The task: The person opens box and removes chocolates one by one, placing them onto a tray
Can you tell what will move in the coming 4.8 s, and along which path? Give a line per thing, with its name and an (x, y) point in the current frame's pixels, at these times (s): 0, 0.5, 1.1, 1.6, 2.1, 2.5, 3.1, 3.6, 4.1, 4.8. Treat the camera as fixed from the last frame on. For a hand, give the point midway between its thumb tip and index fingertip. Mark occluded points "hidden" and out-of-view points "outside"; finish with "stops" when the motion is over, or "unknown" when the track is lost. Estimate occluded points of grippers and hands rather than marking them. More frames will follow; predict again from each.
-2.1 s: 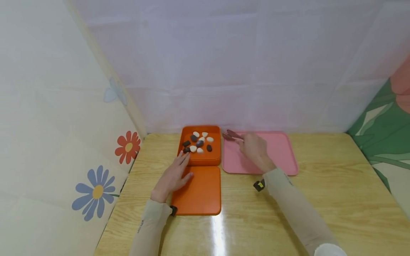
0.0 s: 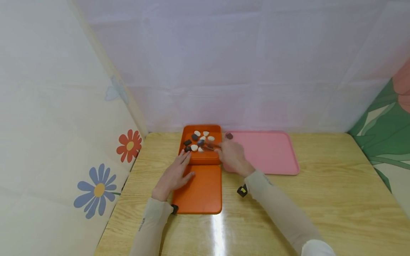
metal tongs: (211, 146) (208, 147) (206, 149) (206, 150) (206, 148) (207, 144) (215, 140) (224, 136) (235, 134) (244, 137)
small white chocolate: (201, 149) (201, 149) (201, 149) (201, 149) (200, 147) (201, 143) (207, 138) (216, 133) (227, 130) (236, 134)
right hand: (210, 151) (209, 152) (207, 153) (207, 153) (208, 152) (209, 148) (214, 143) (223, 140) (233, 136) (242, 142)

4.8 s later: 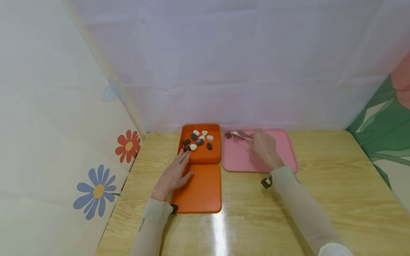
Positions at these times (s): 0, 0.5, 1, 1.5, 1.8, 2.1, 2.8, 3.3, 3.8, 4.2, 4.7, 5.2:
metal tongs: (243, 136) (245, 136) (246, 136) (245, 135) (244, 135) (241, 134) (233, 134) (225, 136) (220, 137) (217, 138) (214, 143) (211, 145)
right hand: (241, 140) (244, 141) (245, 142) (245, 142) (245, 141) (242, 141) (230, 139) (222, 139) (217, 140) (215, 142) (213, 148) (212, 150)

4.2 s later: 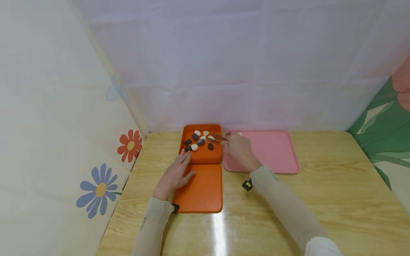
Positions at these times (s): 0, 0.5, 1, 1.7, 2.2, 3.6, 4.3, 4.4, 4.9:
metal tongs: (218, 139) (215, 143) (213, 145) (211, 147) (209, 146) (228, 137) (239, 135) (241, 135) (249, 134)
dark oval chocolate: (211, 146) (211, 146) (211, 146) (210, 145) (207, 144) (224, 134) (235, 131) (237, 131) (245, 132)
right hand: (216, 143) (215, 148) (213, 150) (212, 151) (210, 151) (227, 141) (239, 141) (241, 141) (250, 141)

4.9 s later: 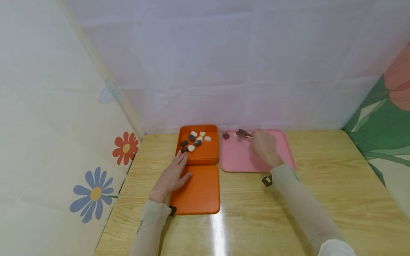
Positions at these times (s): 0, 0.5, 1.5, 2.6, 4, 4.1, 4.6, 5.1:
metal tongs: (245, 134) (251, 135) (251, 136) (242, 133) (219, 129) (218, 130) (213, 133) (211, 135)
right hand: (246, 141) (252, 142) (252, 142) (239, 134) (216, 134) (214, 134) (211, 135) (210, 137)

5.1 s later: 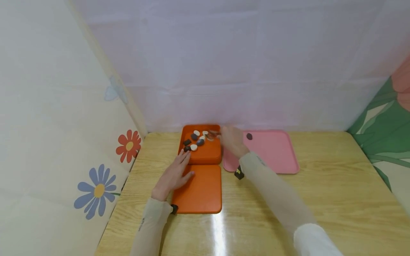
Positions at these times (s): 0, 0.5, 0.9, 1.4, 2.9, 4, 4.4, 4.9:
metal tongs: (214, 135) (212, 136) (211, 136) (212, 135) (219, 131) (231, 136) (236, 139) (236, 142)
white oval chocolate: (210, 138) (210, 138) (210, 136) (210, 135) (215, 131) (226, 136) (231, 138) (231, 142)
right hand: (213, 137) (212, 138) (212, 137) (212, 138) (218, 136) (230, 141) (235, 142) (234, 145)

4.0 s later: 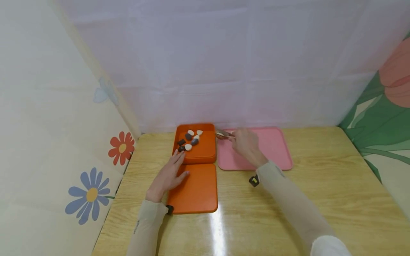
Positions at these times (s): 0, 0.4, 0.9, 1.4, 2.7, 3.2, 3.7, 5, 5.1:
metal tongs: (225, 135) (230, 138) (230, 140) (229, 142) (228, 137) (222, 135) (209, 137) (199, 147) (198, 147)
white oval chocolate: (220, 134) (225, 137) (226, 140) (225, 142) stops
right hand: (224, 139) (229, 141) (228, 143) (228, 145) (226, 139) (216, 139) (208, 140) (197, 152) (196, 153)

